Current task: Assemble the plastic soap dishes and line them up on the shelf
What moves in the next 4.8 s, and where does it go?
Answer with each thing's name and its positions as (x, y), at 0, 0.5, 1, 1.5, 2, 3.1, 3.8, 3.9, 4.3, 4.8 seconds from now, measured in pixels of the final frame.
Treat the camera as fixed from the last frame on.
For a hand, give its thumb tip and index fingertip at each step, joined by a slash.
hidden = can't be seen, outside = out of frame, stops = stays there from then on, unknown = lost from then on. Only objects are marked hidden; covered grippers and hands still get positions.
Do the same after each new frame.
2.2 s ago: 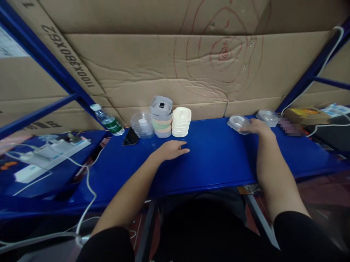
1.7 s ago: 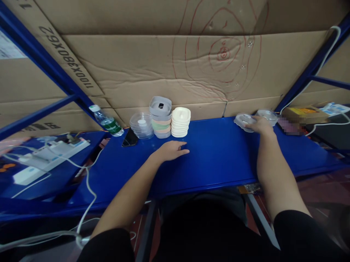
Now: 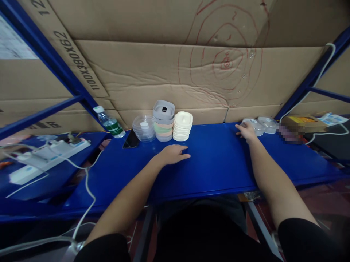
cream soap dish base: (184, 119) (184, 119) (183, 121) (183, 119) (198, 129) (196, 149) (195, 149) (195, 149) (194, 153) (194, 153)
gray slotted soap tray: (164, 110) (164, 110) (164, 110) (164, 110) (164, 110) (163, 109) (158, 102) (155, 100) (199, 129) (195, 132)
left hand: (189, 156)/(187, 148) (176, 136)/(176, 134) (184, 139)/(182, 128) (182, 133)/(181, 129) (187, 144)/(188, 141) (168, 125)/(164, 119) (160, 121)/(155, 120) (161, 124)/(156, 122) (182, 136)/(185, 140) (180, 131)/(186, 138)
right hand: (234, 126)/(242, 122) (232, 127)/(236, 123) (221, 135)/(222, 130) (220, 137)/(221, 131) (219, 121)/(211, 125) (205, 149)/(212, 149) (205, 149)/(210, 148) (205, 149)/(209, 147) (210, 134)/(207, 131) (207, 135)/(210, 142)

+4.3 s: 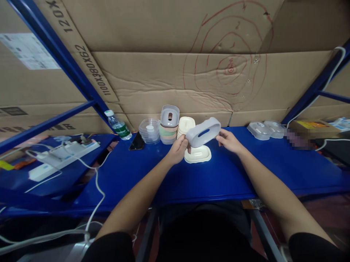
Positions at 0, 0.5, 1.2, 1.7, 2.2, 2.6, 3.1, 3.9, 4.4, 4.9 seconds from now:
gray slotted soap tray: (203, 132) (199, 135) (199, 145) (197, 150) (198, 152) stops
clear plastic lid: (150, 127) (150, 127) (150, 127) (150, 127) (150, 127) (150, 128) (151, 128) (191, 136) (196, 144) (197, 150)
left hand: (186, 139)/(189, 143) (185, 134)/(190, 141) (188, 141)/(188, 147) (190, 149)/(190, 150) (184, 141)/(181, 145) (156, 129)/(152, 126) (151, 127)/(149, 127) (171, 126)/(174, 132) (189, 143)/(185, 142) (192, 149)/(185, 154)
right hand: (214, 137)/(211, 134) (211, 138)/(214, 145) (207, 139)/(214, 146) (204, 144)/(213, 151) (203, 148)/(213, 154) (203, 148)/(213, 154) (204, 149)/(214, 154) (210, 138)/(208, 135) (205, 144)/(213, 148) (204, 145)/(214, 156)

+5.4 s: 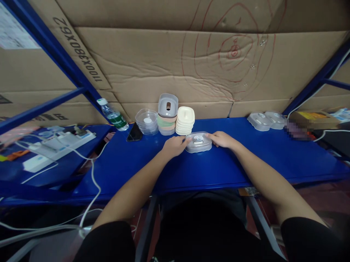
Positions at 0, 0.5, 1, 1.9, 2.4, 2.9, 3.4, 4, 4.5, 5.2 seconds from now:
gray slotted soap tray: (199, 143) (200, 141) (242, 122) stops
clear plastic lid: (199, 139) (200, 137) (242, 118) stops
cream soap dish base: (185, 115) (185, 115) (185, 115) (185, 115) (185, 115) (185, 115) (186, 115) (191, 113) (203, 145) (200, 144)
left hand: (191, 138)/(186, 145) (192, 138)/(188, 144) (194, 145)/(188, 140) (194, 147)/(188, 141) (194, 147)/(189, 141) (193, 147)/(190, 140) (188, 132)/(183, 118) (186, 130)/(185, 127) (190, 145)/(193, 145) (169, 120)/(162, 110)
right hand: (205, 134)/(214, 145) (205, 146)/(200, 136) (237, 125)/(243, 117) (231, 126)/(236, 120) (230, 127)/(236, 120) (230, 127)/(236, 121) (228, 128)/(234, 121) (218, 127)/(220, 119) (208, 141)/(218, 143) (208, 142)/(218, 143)

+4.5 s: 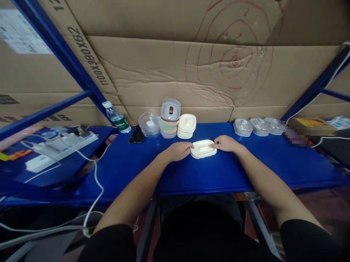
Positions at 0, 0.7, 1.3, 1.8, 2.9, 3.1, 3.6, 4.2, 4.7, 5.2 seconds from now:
gray slotted soap tray: (171, 110) (171, 109) (168, 105) (201, 130) (203, 139) (202, 142) (202, 145) stops
left hand: (191, 148)/(194, 149) (172, 123)/(165, 114) (168, 120)/(165, 120) (181, 131)/(184, 139) (190, 141)/(187, 147) (190, 142)/(185, 149) (191, 144)/(187, 150) (190, 143)/(185, 151) (174, 128)/(174, 128) (154, 126)/(149, 125)
right hand: (209, 145)/(218, 147) (209, 145)/(218, 147) (209, 140)/(215, 146) (218, 127)/(214, 125) (214, 132)/(217, 141) (213, 135)/(217, 143) (208, 140)/(216, 148) (208, 137)/(214, 146) (207, 140)/(218, 149) (207, 142)/(218, 149)

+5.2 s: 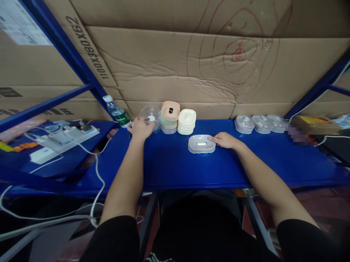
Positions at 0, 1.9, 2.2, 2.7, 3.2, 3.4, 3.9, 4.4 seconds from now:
gray slotted soap tray: (202, 143) (201, 144) (201, 144) (202, 145) (201, 143) (201, 143) (202, 144) (209, 135)
clear plastic lid: (150, 116) (199, 131) (200, 136) (202, 139) (201, 139) (201, 138) (202, 139) (210, 132)
left hand: (155, 121)/(150, 120) (186, 128)/(187, 137) (190, 133)/(186, 144) (193, 137)/(187, 150) (192, 137)/(186, 150) (192, 136)/(186, 149) (193, 137)/(187, 149) (195, 144)/(193, 141)
right hand: (208, 138)/(218, 146) (209, 133)/(214, 140) (208, 137)/(215, 144) (209, 137)/(220, 145) (210, 134)/(220, 144) (210, 133)/(220, 141) (209, 135)/(219, 142) (212, 140)/(209, 130)

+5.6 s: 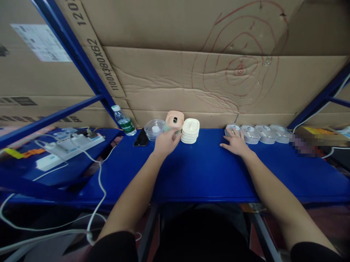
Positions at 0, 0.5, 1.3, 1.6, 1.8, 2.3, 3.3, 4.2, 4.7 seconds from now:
cream soap dish base: (191, 126) (191, 126) (197, 131) (209, 155) (207, 155) (206, 154) (207, 157) stops
pink slotted soap tray: (175, 120) (175, 120) (175, 120) (175, 120) (175, 120) (174, 121) (212, 138) (208, 138) (206, 148)
left hand: (180, 135)/(178, 132) (187, 139)/(187, 133) (191, 143)/(195, 139) (204, 167)/(202, 157) (203, 163)/(200, 157) (179, 132)/(177, 125) (199, 151)/(202, 151) (192, 137)/(194, 132) (197, 150)/(198, 150)
right hand: (220, 144)/(222, 138) (214, 148)/(214, 139) (216, 138)/(214, 135) (212, 147)/(213, 141) (212, 151)/(212, 145) (212, 150)/(212, 145) (220, 138)/(220, 123) (220, 134)/(219, 127) (215, 143)/(212, 144)

